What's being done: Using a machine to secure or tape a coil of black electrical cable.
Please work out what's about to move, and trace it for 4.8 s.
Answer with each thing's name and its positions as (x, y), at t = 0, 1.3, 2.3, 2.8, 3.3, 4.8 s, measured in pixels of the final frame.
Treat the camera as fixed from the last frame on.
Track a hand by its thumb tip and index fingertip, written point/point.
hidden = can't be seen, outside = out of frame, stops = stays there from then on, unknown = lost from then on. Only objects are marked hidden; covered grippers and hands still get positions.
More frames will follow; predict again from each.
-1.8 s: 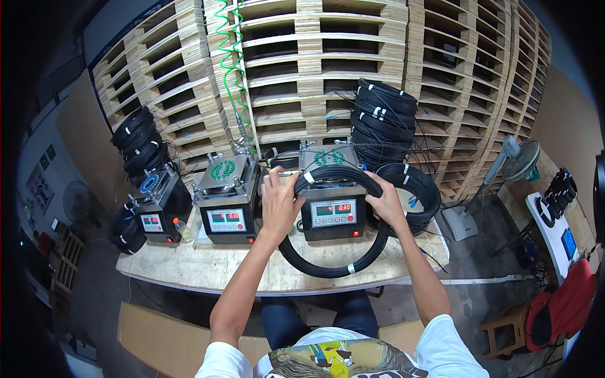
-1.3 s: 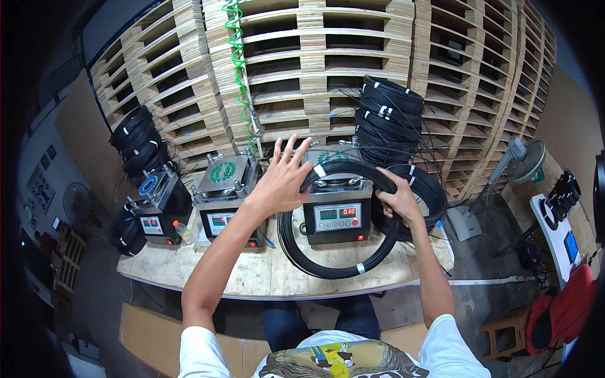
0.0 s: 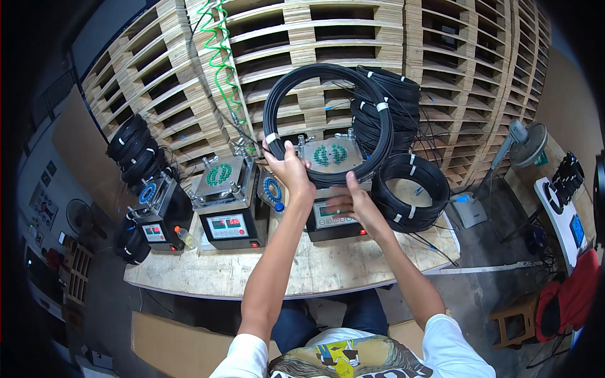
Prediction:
coil of black cable with white tape and blue connectors: (328, 125) (335, 185) (336, 190) (332, 182) stops
left hand: (288, 143)/(270, 139) (290, 178)/(278, 172) (271, 137)/(279, 143) (266, 113)/(273, 114) (316, 141)/(319, 142) (332, 146)/(328, 148)
right hand: (346, 175)/(332, 194) (377, 153)/(370, 164) (373, 116)/(371, 114) (349, 115)/(344, 110) (340, 135)/(334, 137) (339, 161)/(334, 160)

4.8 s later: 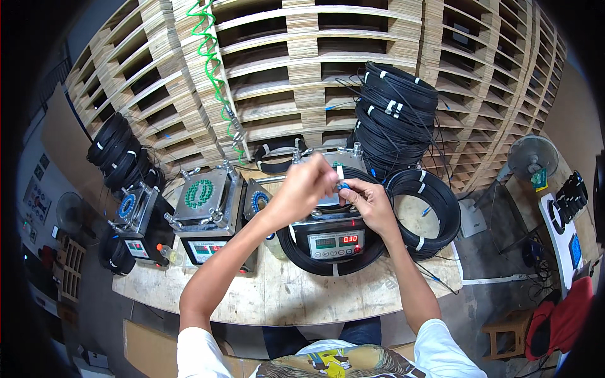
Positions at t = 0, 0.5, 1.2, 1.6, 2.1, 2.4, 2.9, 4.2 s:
left hand: (334, 174)/(328, 176) (343, 184)/(346, 176) (344, 181)/(338, 179) (289, 177)/(289, 174) (182, 250)/(183, 252) (185, 253)/(187, 254) (255, 183)/(256, 176) (314, 151)/(315, 147)
right hand: (342, 192)/(335, 188) (347, 193)/(338, 190) (345, 191)/(339, 186) (352, 188)/(345, 185) (359, 176)/(353, 175) (359, 176)/(354, 176) (355, 178)/(348, 179) (339, 157)/(339, 152)

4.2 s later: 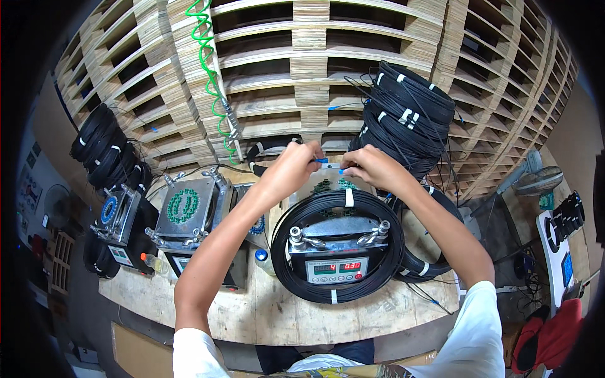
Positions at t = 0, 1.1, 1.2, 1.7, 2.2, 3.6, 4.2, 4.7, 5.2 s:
left hand: (318, 164)/(318, 158) (316, 173)/(318, 169) (319, 173)/(321, 171) (319, 170)/(320, 167) (322, 175)/(323, 171) (335, 170)/(322, 169) (342, 165)/(337, 174) (341, 167)/(341, 172) (347, 165)/(338, 180)
right hand: (345, 172)/(345, 166) (349, 183)/(345, 175) (348, 183)/(344, 175) (348, 182)/(345, 174) (350, 182)/(343, 172) (349, 179)/(347, 174) (349, 151)/(350, 159) (374, 150)/(370, 144) (370, 152)/(366, 146)

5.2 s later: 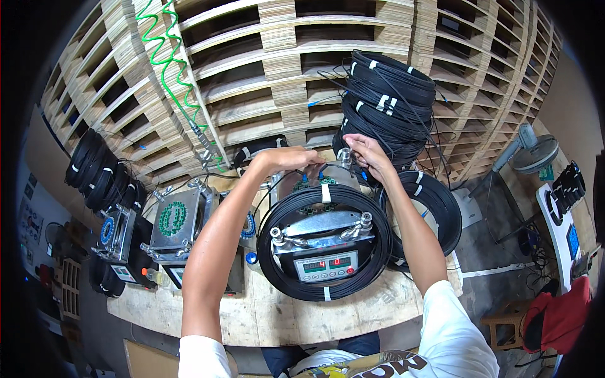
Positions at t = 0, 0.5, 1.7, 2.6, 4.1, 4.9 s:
left hand: (322, 160)/(317, 176) (315, 162)/(309, 178) (263, 154)/(269, 156) (255, 155)/(265, 154) (266, 249)/(263, 247) (270, 247)/(264, 245)
right hand: (347, 143)/(343, 138) (341, 143)/(336, 134) (344, 166)/(357, 130) (346, 161)/(358, 131) (362, 233)/(356, 213) (350, 242)/(347, 223)

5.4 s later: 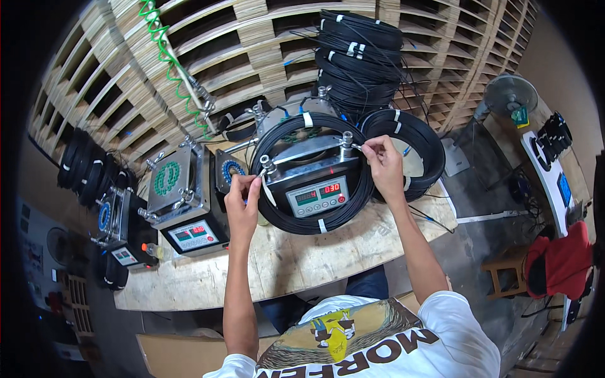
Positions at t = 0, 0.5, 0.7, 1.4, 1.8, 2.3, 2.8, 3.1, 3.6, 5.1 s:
left hand: (257, 180)/(255, 183) (257, 180)/(256, 182) (257, 181)/(256, 183) (258, 178)/(256, 181) (259, 178)/(257, 180) (256, 185)/(250, 170) (256, 193)/(249, 179) (255, 192)/(252, 181) (259, 175)/(255, 176) (249, 108)/(252, 108)
right hand: (366, 148)/(368, 147) (361, 152)/(363, 148) (361, 152)/(363, 149) (340, 202)/(339, 188) (341, 200)/(343, 187) (375, 162)/(374, 148) (371, 153)/(369, 139) (372, 159)/(372, 143) (360, 153)/(367, 147) (330, 83)/(328, 92)

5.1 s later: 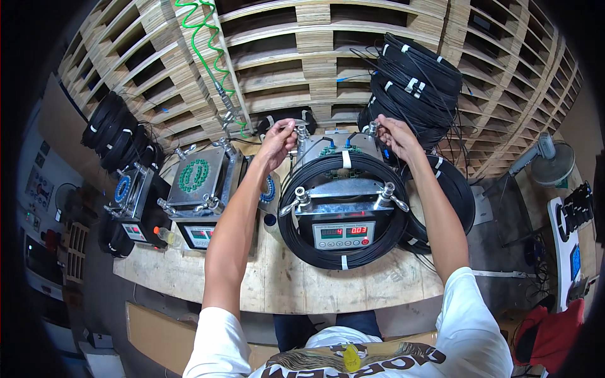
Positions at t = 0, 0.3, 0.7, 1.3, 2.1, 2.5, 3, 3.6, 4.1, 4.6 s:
left hand: (292, 121)/(294, 122) (281, 123)/(280, 127) (290, 124)/(285, 128) (288, 121)/(284, 127) (296, 122)/(281, 123) (288, 118)/(282, 121) (287, 121)/(282, 122) (287, 121)/(286, 125) (290, 122)/(278, 121) (298, 120)/(274, 119)
right hand: (379, 114)/(375, 123) (397, 118)/(388, 123) (390, 124)/(380, 122) (383, 117)/(378, 114) (386, 118)/(382, 118) (397, 117)/(394, 117) (395, 116)/(387, 113) (390, 118)/(385, 110) (385, 119)/(382, 117) (388, 117)/(384, 112)

